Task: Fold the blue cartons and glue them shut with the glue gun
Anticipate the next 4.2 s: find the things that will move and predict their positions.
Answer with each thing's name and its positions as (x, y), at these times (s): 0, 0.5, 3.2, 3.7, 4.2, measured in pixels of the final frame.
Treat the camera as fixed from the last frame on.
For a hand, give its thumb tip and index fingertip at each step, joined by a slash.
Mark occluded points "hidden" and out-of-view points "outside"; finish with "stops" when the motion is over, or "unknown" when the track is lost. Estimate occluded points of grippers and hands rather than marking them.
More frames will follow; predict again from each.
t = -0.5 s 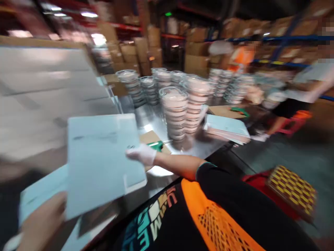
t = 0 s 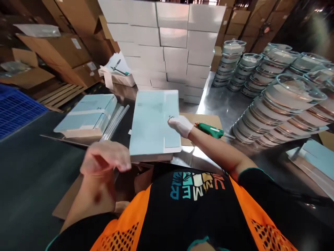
stack of flat light-blue cartons: (166, 131) (150, 134) stops
left hand: (113, 156)/(136, 149) (143, 130)/(137, 123) (270, 169)/(282, 194) unknown

